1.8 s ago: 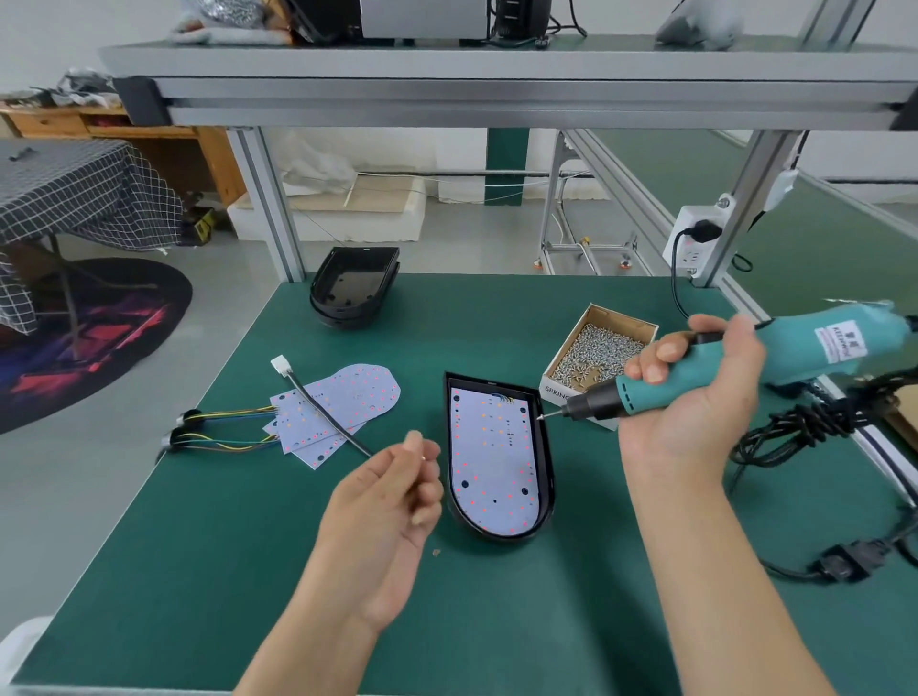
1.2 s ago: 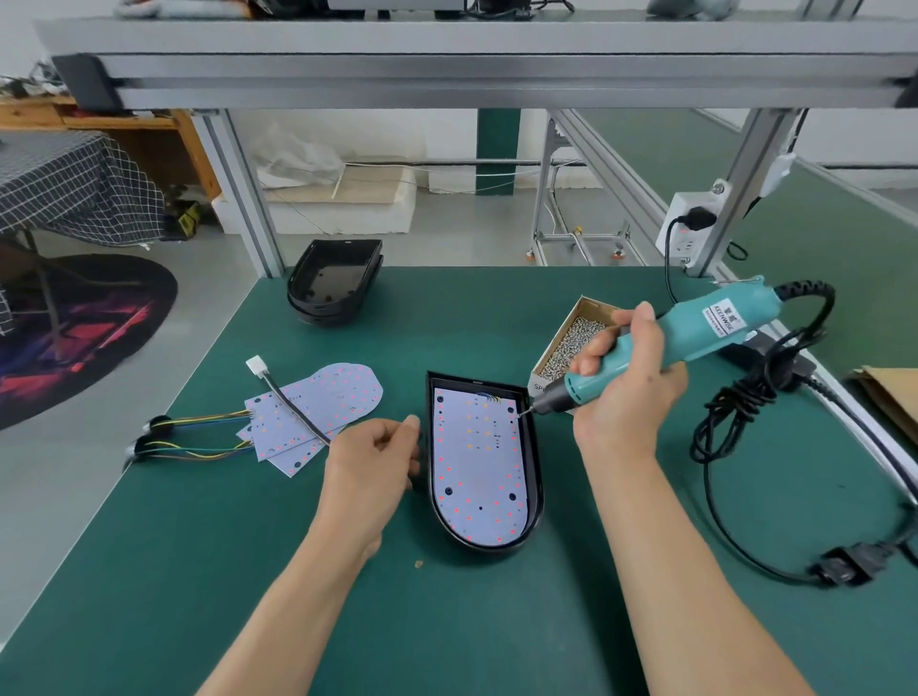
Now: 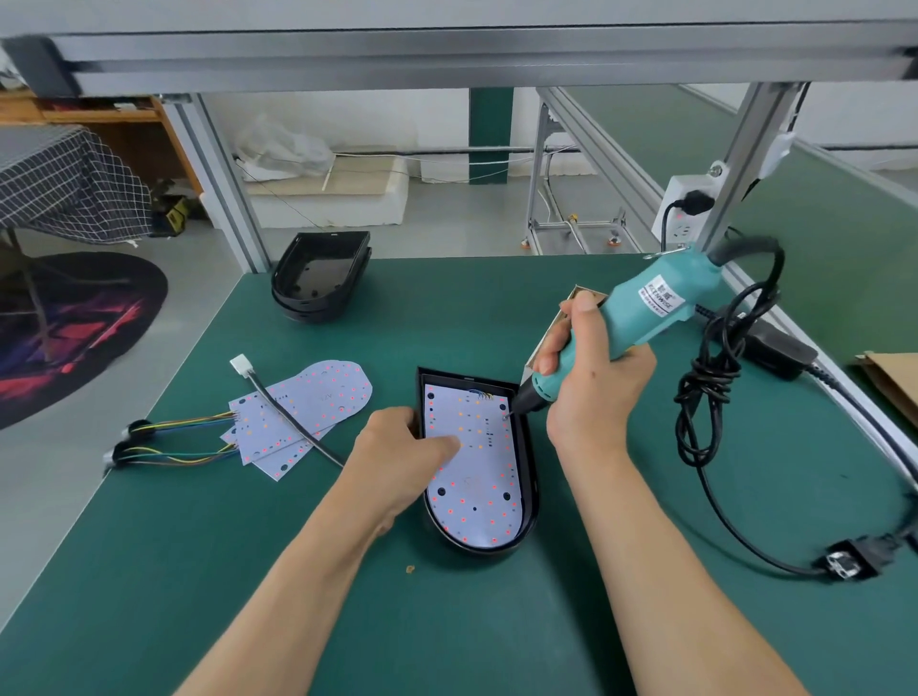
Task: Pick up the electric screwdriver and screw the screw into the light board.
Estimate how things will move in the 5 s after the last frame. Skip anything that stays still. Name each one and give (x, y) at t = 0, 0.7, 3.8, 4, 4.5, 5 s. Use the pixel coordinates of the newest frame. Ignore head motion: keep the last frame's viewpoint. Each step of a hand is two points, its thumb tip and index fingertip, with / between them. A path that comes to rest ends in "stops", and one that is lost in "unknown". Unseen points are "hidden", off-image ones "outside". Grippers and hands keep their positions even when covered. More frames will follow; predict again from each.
teal electric screwdriver: (620, 327) (615, 321) (640, 324) (605, 319) (570, 316) (562, 308)
small silver screw: hidden hidden (445, 388) (448, 398) (438, 406) (435, 403)
left hand: (453, 445)/(445, 445) (455, 444)/(444, 445) (369, 386)/(393, 405) (432, 422)/(407, 429) (434, 446)/(417, 457) (435, 440)/(421, 451)
right hand: (576, 297)/(568, 317) (566, 297)/(566, 317) (627, 273)/(600, 289) (575, 276)/(556, 295) (533, 280)/(516, 300) (513, 276)/(500, 297)

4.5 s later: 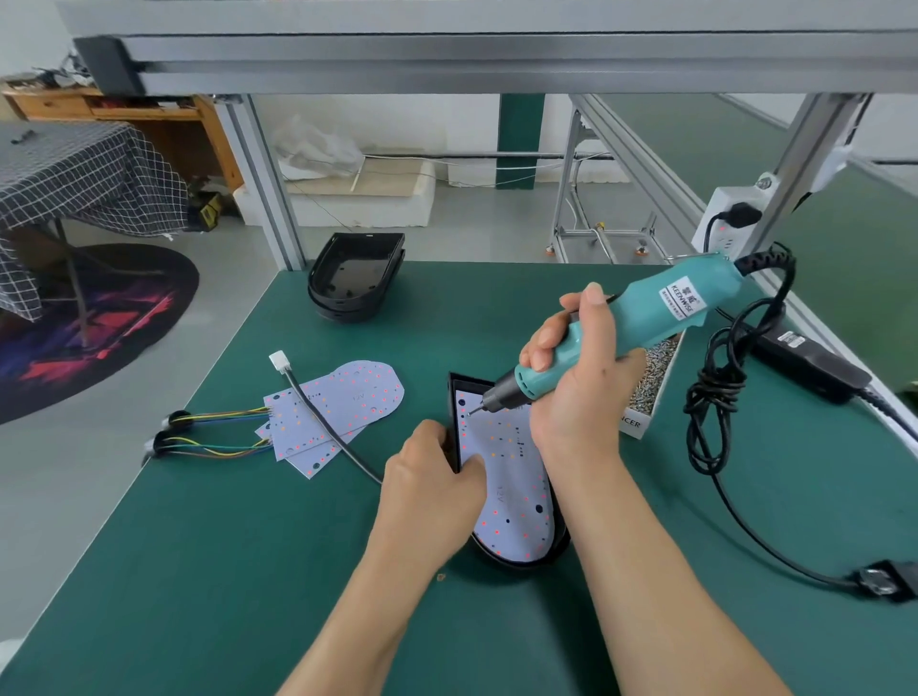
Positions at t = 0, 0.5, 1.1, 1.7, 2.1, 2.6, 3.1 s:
teal electric screwdriver: (620, 329) (613, 321) (608, 316) (605, 315) (599, 313) (675, 309) (830, 416)
left hand: (468, 454)/(451, 464) (469, 448)/(455, 458) (468, 449)/(451, 462) (471, 453)/(456, 465) (469, 454)/(455, 464) (471, 457)/(457, 471) (547, 358)/(551, 363)
right hand: (582, 290)/(563, 310) (564, 285)/(548, 306) (552, 284)/(549, 315) (549, 282)/(545, 316) (542, 280)/(540, 315) (628, 265)/(599, 283) (854, 365)/(810, 374)

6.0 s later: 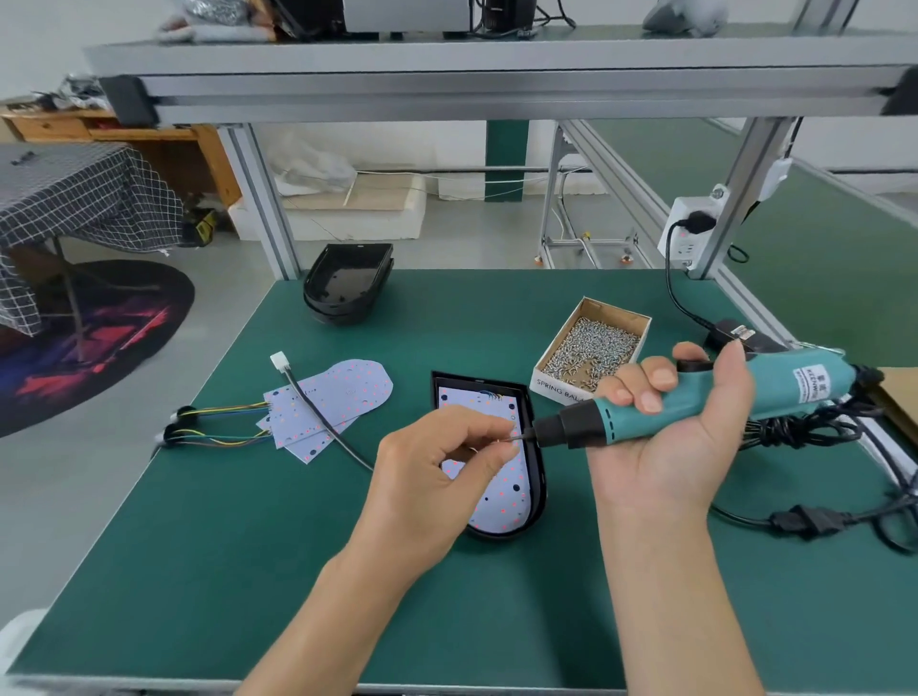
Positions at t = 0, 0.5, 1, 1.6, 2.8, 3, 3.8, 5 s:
teal electric screwdriver: hidden (676, 427) (640, 419) (635, 419) (614, 417) (615, 416) (654, 463) (632, 464)
small silver screw: (511, 439) (499, 490) (488, 499) (488, 499) (483, 505) (483, 506) hidden hidden
left hand: (506, 446)/(511, 421) (457, 467)/(433, 465) (464, 499)/(450, 479) (467, 499)/(455, 478) (461, 504)/(452, 478) (462, 504)/(453, 479) (440, 498)/(437, 474) (348, 437)/(358, 451)

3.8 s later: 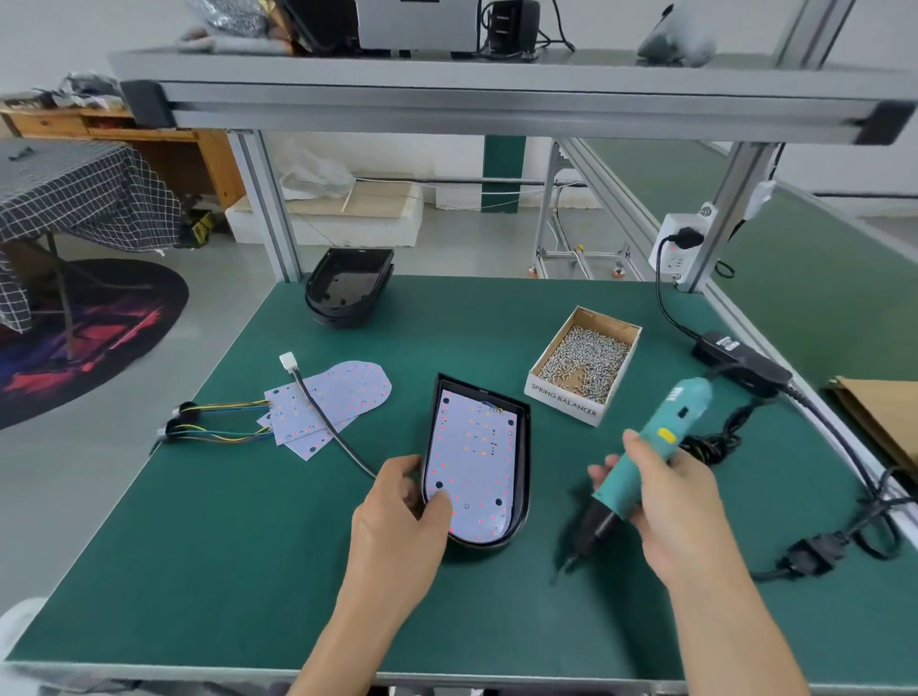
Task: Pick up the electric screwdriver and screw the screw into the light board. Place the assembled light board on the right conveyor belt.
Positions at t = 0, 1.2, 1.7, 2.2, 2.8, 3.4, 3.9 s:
teal electric screwdriver: (643, 464) (621, 465) stops
light board in black housing: (476, 462) (474, 464) (477, 446) (620, 492) outside hidden hidden
left hand: (437, 494)/(435, 470) (349, 434)/(358, 448) (365, 405)/(411, 412) (587, 391)/(570, 415) outside unknown
right hand: (626, 432)/(622, 445) (510, 473)/(537, 499) (543, 428)/(544, 422) (716, 455)/(713, 452) outside unknown

